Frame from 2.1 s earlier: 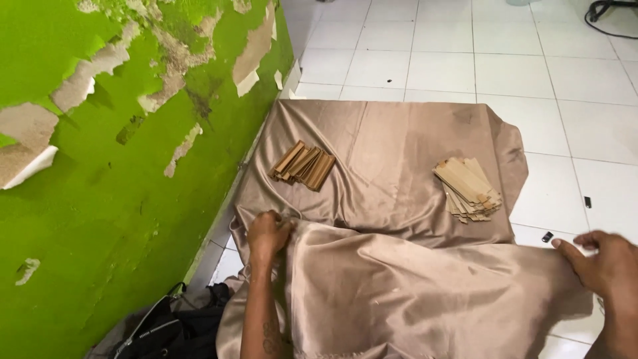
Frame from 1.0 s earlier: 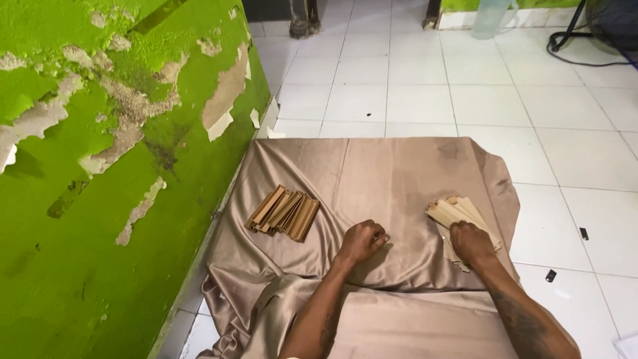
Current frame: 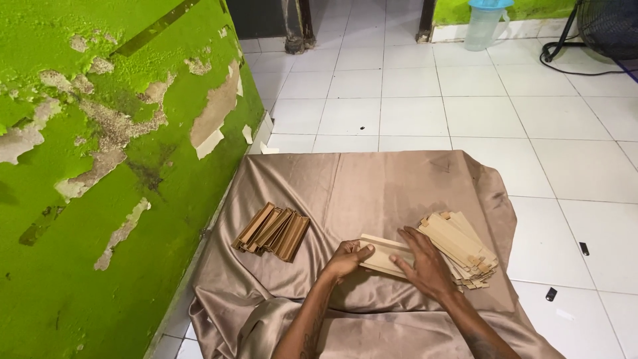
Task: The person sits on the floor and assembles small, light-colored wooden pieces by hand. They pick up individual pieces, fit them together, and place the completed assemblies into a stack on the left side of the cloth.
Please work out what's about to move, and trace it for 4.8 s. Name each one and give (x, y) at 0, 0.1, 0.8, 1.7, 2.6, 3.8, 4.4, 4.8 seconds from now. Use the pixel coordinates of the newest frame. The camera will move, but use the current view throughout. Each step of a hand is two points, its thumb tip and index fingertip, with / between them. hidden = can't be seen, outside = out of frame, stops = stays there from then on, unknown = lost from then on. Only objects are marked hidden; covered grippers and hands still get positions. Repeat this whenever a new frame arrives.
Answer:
light tan cardboard box blank: (387, 256) (388, 260) (385, 264) (383, 275) (381, 267) (377, 253) stops
left hand: (375, 247)/(373, 252) (375, 248)/(376, 251) (374, 255)/(371, 248) (370, 266)/(371, 258) (382, 270)/(373, 268) (364, 262)/(367, 263) (378, 263)/(374, 265) (358, 261)/(363, 267)
right hand: (391, 256)/(399, 229) (397, 257)/(397, 243) (396, 257)/(391, 256) (390, 269)/(388, 262) (389, 267)/(385, 264) (393, 275)/(382, 266) (393, 272)/(386, 267) (388, 268)/(394, 264)

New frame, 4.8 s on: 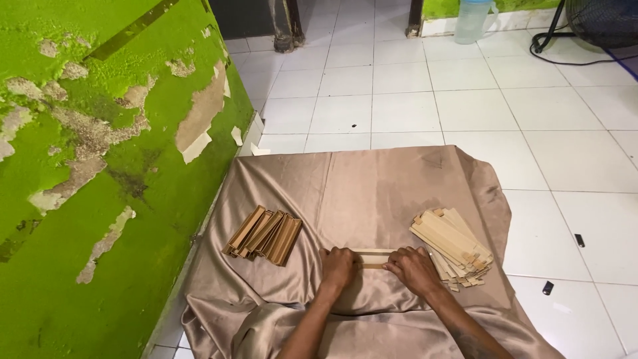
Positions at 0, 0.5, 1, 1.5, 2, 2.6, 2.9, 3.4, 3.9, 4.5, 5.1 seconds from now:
left hand: (353, 263)/(359, 268) (365, 264)/(362, 270) (361, 266)/(365, 272) (355, 265)/(358, 264) (347, 263)/(352, 265) (357, 266)/(358, 270) (354, 265)/(356, 273) (369, 266)/(357, 254) (362, 265)/(370, 257) (366, 263)/(369, 266) (368, 267)/(358, 267)
right hand: (384, 268)/(390, 264) (383, 270)/(386, 268) (377, 276)/(374, 269) (382, 272)/(379, 259) (387, 271)/(377, 262) (379, 276)/(387, 271) (380, 277)/(388, 276) (373, 279)/(372, 273) (379, 278)/(375, 264) (393, 269)/(383, 265) (383, 275)/(374, 267)

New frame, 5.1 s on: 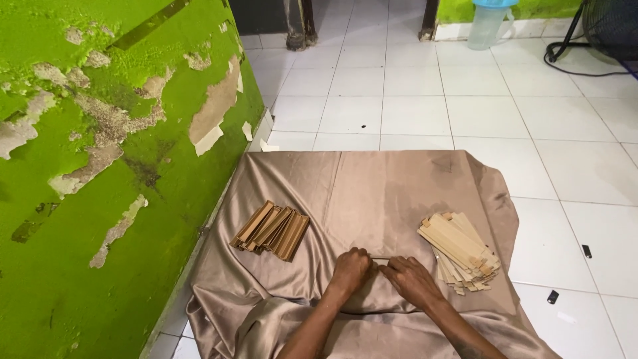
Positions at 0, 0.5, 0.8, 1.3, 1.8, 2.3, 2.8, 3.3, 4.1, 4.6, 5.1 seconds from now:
light tan cardboard box blank: (380, 261) (380, 260) (380, 260) (380, 257) (382, 262) (378, 262) (380, 262) (381, 256) (384, 246) (381, 255) (382, 255)
left hand: (375, 267)/(364, 267) (363, 261)/(365, 261) (356, 263)/(366, 261) (355, 260)/(358, 259) (368, 273)/(366, 266) (373, 261)/(379, 252) (376, 272)/(364, 254) (375, 273)/(364, 258) (375, 256)/(366, 254) (373, 282)/(378, 268) (378, 288)/(378, 272)
right hand: (390, 276)/(380, 268) (399, 273)/(385, 264) (395, 268)/(390, 263) (395, 266)/(396, 268) (401, 263)/(391, 258) (383, 279)/(379, 265) (393, 276)/(388, 255) (398, 267)/(389, 262) (393, 266)/(393, 247) (393, 288)/(389, 258) (384, 278)/(389, 268)

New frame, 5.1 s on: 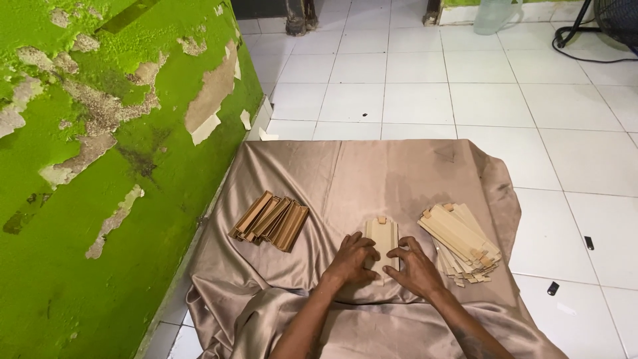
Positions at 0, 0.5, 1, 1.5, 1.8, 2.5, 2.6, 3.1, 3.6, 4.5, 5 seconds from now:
light tan cardboard box blank: (382, 245) (382, 247) (376, 259) (382, 264) (383, 262) (383, 263) (383, 263) (368, 241) (368, 248) stops
left hand: (377, 278)/(377, 262) (377, 271)/(378, 256) (379, 285)/(376, 232) (385, 294)/(384, 235) (386, 296)/(380, 247) (386, 296)/(388, 246) (386, 296)/(387, 245) (371, 258)/(358, 229) (363, 247)/(355, 232) (345, 243)/(346, 234) (335, 245)/(338, 236)
right hand: (383, 268)/(389, 258) (386, 268)/(387, 259) (386, 283)/(380, 271) (384, 267)/(385, 236) (383, 267)/(385, 236) (382, 265)/(383, 246) (380, 267)/(382, 242) (380, 281)/(374, 268) (376, 276)/(375, 269) (403, 256)/(394, 252) (392, 271)/(391, 258)

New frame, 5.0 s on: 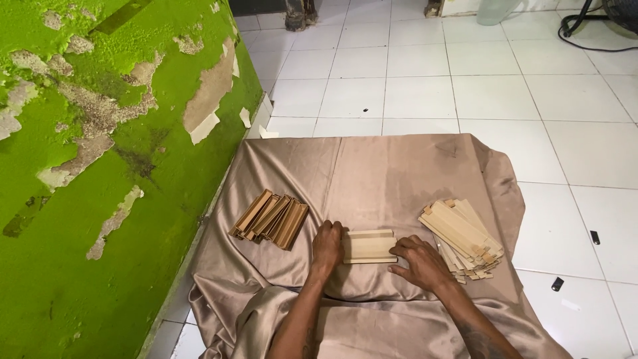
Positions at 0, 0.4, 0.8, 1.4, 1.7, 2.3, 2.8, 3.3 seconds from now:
left hand: (336, 244)/(339, 234) (338, 248)/(340, 243) (337, 255)/(340, 247) (340, 254)/(344, 250) (342, 256)/(343, 254) (341, 262)/(344, 252) (350, 245)/(347, 246) (367, 257)/(362, 257)
right hand: (393, 270)/(392, 256) (404, 259)/(397, 260) (401, 254)/(394, 251) (399, 263)/(395, 260) (400, 265)/(389, 259) (394, 267)/(395, 260) (392, 254)/(389, 252) (388, 262)/(383, 261)

